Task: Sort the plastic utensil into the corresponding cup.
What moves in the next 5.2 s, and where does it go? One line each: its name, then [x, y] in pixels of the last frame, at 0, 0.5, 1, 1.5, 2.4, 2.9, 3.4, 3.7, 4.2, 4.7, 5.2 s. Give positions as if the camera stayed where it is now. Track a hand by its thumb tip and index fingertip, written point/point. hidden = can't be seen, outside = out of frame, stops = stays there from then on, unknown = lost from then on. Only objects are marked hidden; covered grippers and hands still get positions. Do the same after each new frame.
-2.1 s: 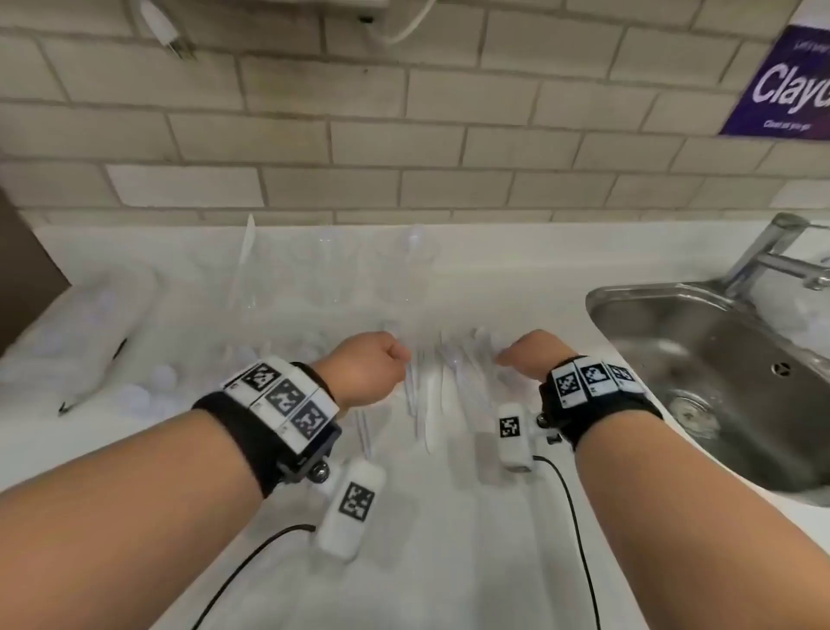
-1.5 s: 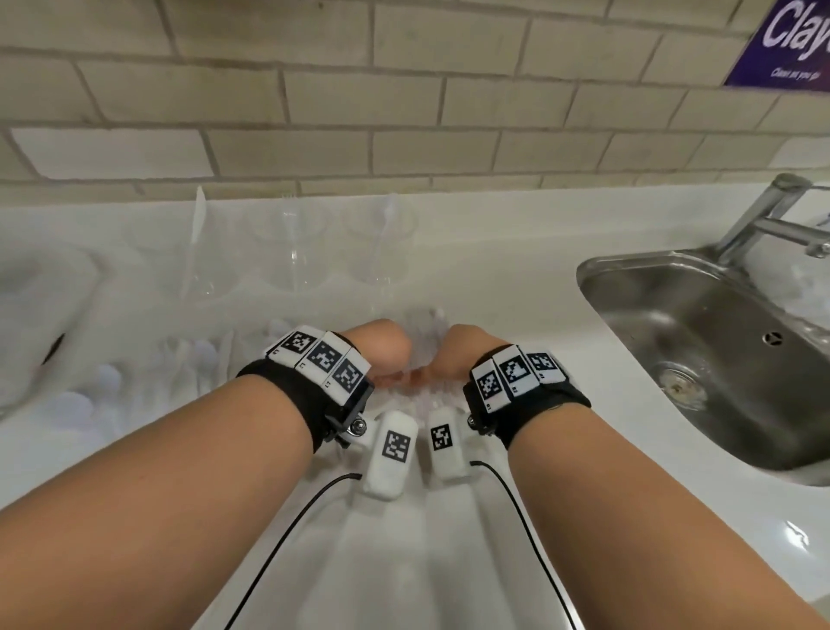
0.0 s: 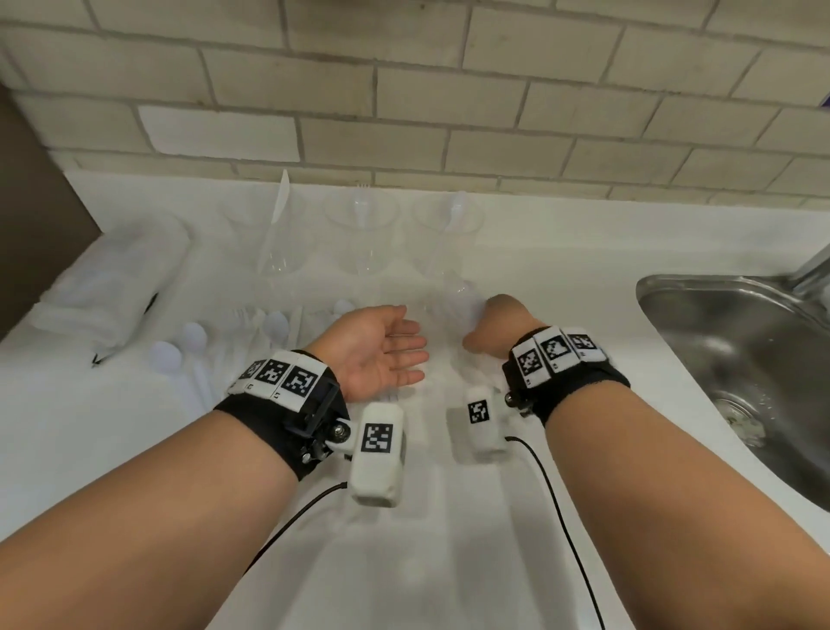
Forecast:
bunch of white plastic cutlery: [460, 318] [407, 218] [353, 249] [326, 279] [286, 276] [271, 267] [255, 254] [224, 253] [255, 274] [253, 273] [245, 253]
bunch of white plastic knives: hidden hidden hidden hidden hidden hidden hidden hidden hidden [343, 172] [274, 215]
left hand: [407, 312]/[423, 331] [369, 311]/[407, 327] [332, 293]/[373, 301] [217, 176]/[276, 182] [328, 246]/[278, 187] [322, 258]/[337, 268] [316, 260]/[305, 279] [279, 244]/[274, 246] [309, 283]/[294, 270] [303, 277]/[287, 277] [311, 290]/[281, 264]
right hand: [467, 338]/[474, 332] [365, 254]/[378, 217] [320, 284]/[329, 263] [302, 316]/[305, 303] [277, 351]/[281, 340] [271, 361]/[260, 303] [255, 355]/[261, 353] [288, 220]/[304, 237] [292, 180]/[288, 193] [355, 106]/[336, 134] [225, 259]/[279, 253]

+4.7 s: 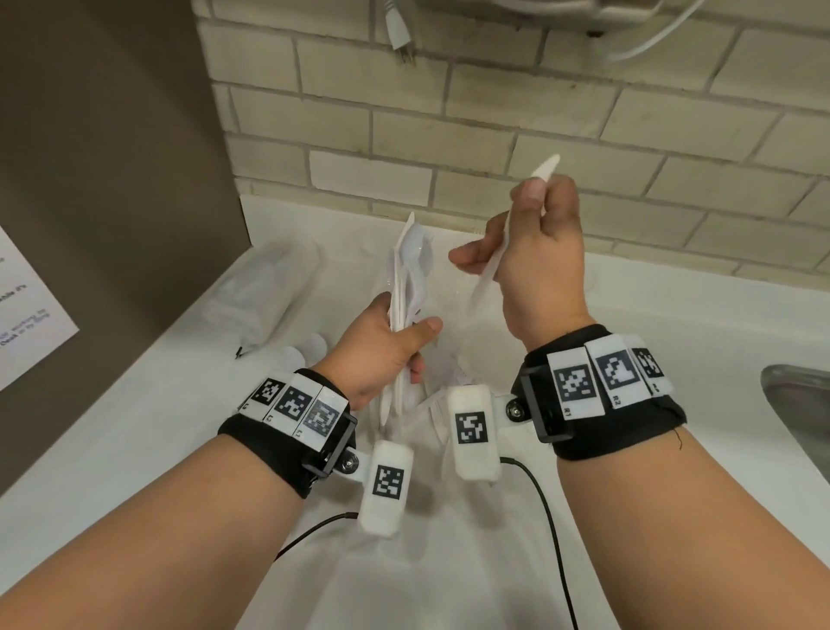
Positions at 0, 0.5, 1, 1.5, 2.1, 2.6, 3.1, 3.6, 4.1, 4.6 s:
bunch of white plastic cutlery: [406, 305] [404, 287] [400, 306] [379, 300] [394, 290] [365, 301] [308, 272] [306, 269] [331, 280] [378, 309]
bunch of white plastic knives: [508, 231] [433, 259] [454, 254] [452, 272] [436, 272] [433, 288] [425, 156] [397, 213] [392, 221] [385, 234]
left hand: [439, 314]/[422, 311] [442, 327]/[420, 299] [445, 310]/[423, 298] [411, 296]/[416, 300] [442, 332]/[419, 295] [383, 296]/[398, 309] [338, 266]/[344, 276] [325, 265]/[340, 275] [347, 273]/[366, 283] [399, 313]/[402, 329]
right hand: [532, 178]/[511, 200] [385, 290]/[430, 291] [432, 251]/[437, 272] [459, 241]/[458, 256] [382, 301]/[408, 306] [431, 252]/[420, 255] [422, 134]/[421, 117] [389, 197]/[395, 185] [369, 196]/[365, 182] [408, 221]/[399, 230]

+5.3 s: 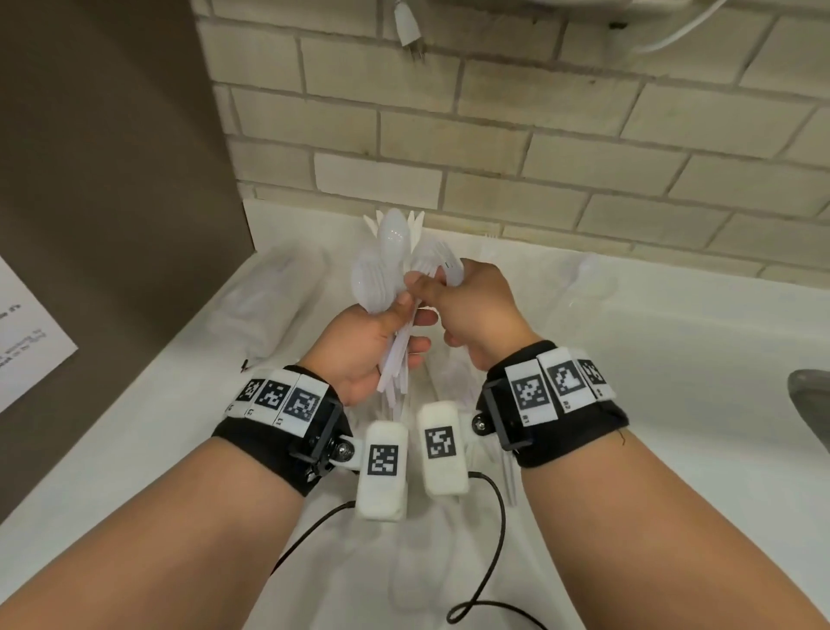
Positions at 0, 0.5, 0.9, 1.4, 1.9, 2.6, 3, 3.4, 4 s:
bunch of white plastic cutlery: [390, 299] [390, 302] [391, 306] [380, 303] [379, 316] [379, 311] [386, 292] [409, 286] [417, 298]
bunch of white plastic forks: [444, 269] [428, 273] [437, 270] [461, 258] [440, 283] [456, 276] [544, 204] [521, 206] [482, 269]
left hand: [413, 293]/[429, 300] [409, 307]/[421, 306] [405, 284]/[423, 296] [395, 292]/[414, 306] [392, 291]/[425, 321] [402, 308]/[432, 317] [413, 305]/[409, 310] [423, 297]/[427, 305] [429, 304]/[435, 315]
right hand: [413, 272]/[426, 286] [377, 281]/[403, 280] [411, 266]/[422, 277] [434, 256]/[446, 241] [402, 288]/[403, 289] [445, 258]/[440, 257] [516, 188]/[536, 177] [497, 195]/[508, 187] [495, 207]/[517, 194]

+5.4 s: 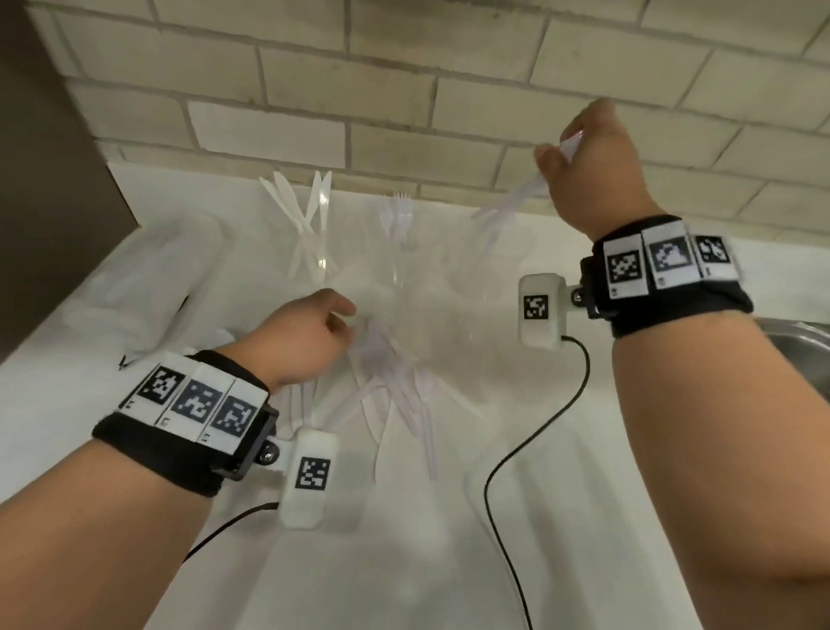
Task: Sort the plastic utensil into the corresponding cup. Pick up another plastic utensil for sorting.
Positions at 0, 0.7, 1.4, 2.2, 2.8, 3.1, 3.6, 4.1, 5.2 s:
bunch of white plastic cutlery: [529, 192] [487, 242] stops
bunch of white plastic cutlery: [389, 383] [389, 383] [386, 370] [383, 371] [385, 384] [399, 396] [373, 379] [355, 361] [340, 247]
left hand: [356, 325]/[357, 309] [373, 391]/[384, 361] [351, 387]/[370, 374] [347, 366]/[369, 296] [343, 371]/[344, 360] [344, 377]/[339, 373] [344, 377]/[353, 369] [301, 342]/[327, 319] [304, 292]/[344, 289]
right hand: [548, 139]/[572, 128] [495, 218]/[508, 188] [365, 419]/[415, 381] [378, 390]/[401, 361] [394, 410]/[409, 388] [361, 379]/[401, 386] [379, 400]/[383, 389] [376, 386]/[379, 375] [276, 282]/[295, 268]

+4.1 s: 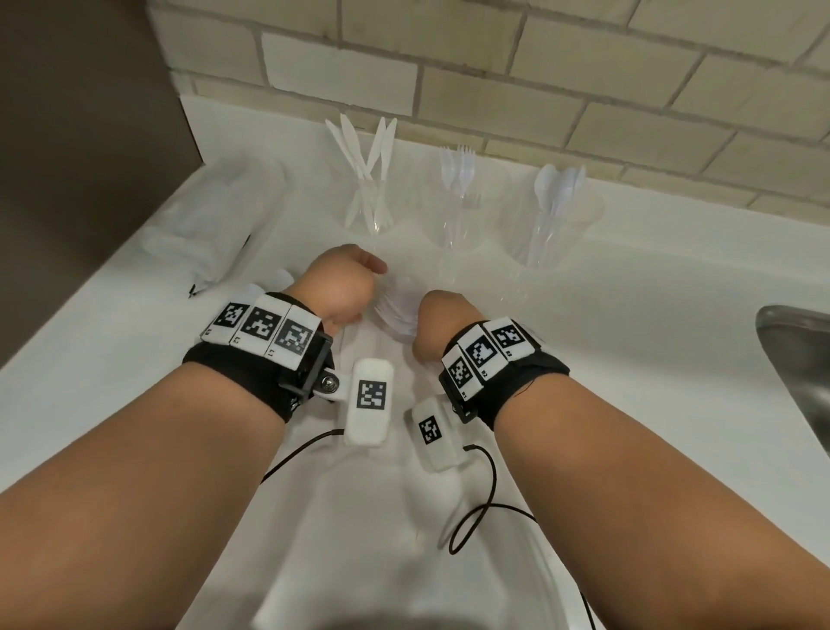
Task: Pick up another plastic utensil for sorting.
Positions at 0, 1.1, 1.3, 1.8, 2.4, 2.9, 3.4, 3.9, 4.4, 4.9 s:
bunch of white plastic cutlery: [403, 316] [405, 187] [403, 194] [382, 235] [353, 204] [336, 192] [343, 229] [294, 214] [264, 198] [283, 209]
bunch of white plastic knives: hidden hidden hidden hidden hidden hidden [370, 211] [398, 199] [390, 91] [368, 146]
left hand: [360, 287]/[386, 268] [373, 234]/[410, 236] [366, 226]/[405, 227] [419, 245]/[425, 230] [408, 209]/[418, 215] [372, 224]/[376, 211] [360, 208]/[384, 222] [317, 202]/[328, 213] [286, 192]/[306, 202] [305, 206]/[327, 213]
right hand: [427, 339]/[429, 330] [352, 219]/[369, 208] [353, 224]/[369, 206] [353, 309]/[337, 290] [316, 299]/[307, 275] [323, 165]/[359, 169] [366, 188]/[372, 199] [399, 160]/[393, 171] [383, 76]/[382, 74] [375, 122]/[380, 112]

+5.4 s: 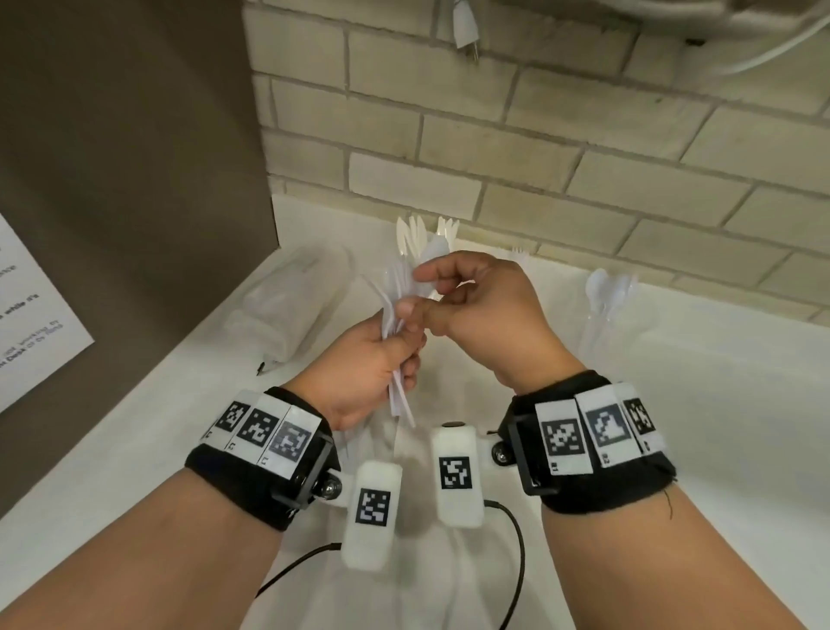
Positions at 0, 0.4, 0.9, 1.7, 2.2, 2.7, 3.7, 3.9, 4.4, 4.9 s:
bunch of white plastic cutlery: [397, 325] [420, 343] [408, 341] [415, 320] [429, 320] [410, 324] [453, 330] [479, 322] [555, 365] [631, 281]
bunch of white plastic forks: hidden hidden [458, 318] [467, 304] [491, 295] [533, 289] [524, 282] stops
left hand: [420, 327]/[426, 333] [447, 339]/[458, 343] [430, 330]/[449, 339] [414, 306]/[434, 328] [425, 312]/[443, 334] [411, 327]/[428, 343] [448, 336]/[456, 355] [472, 330]/[483, 351] [554, 397]/[536, 398] [393, 418]/[335, 349]
right hand: [396, 299]/[412, 274] [449, 303]/[444, 281] [486, 281]/[483, 281] [452, 297]/[465, 303] [459, 283]/[469, 289] [529, 275]/[532, 263] [545, 216]/[545, 204] [515, 259]/[521, 258] [566, 307]/[580, 313] [644, 252]/[657, 243]

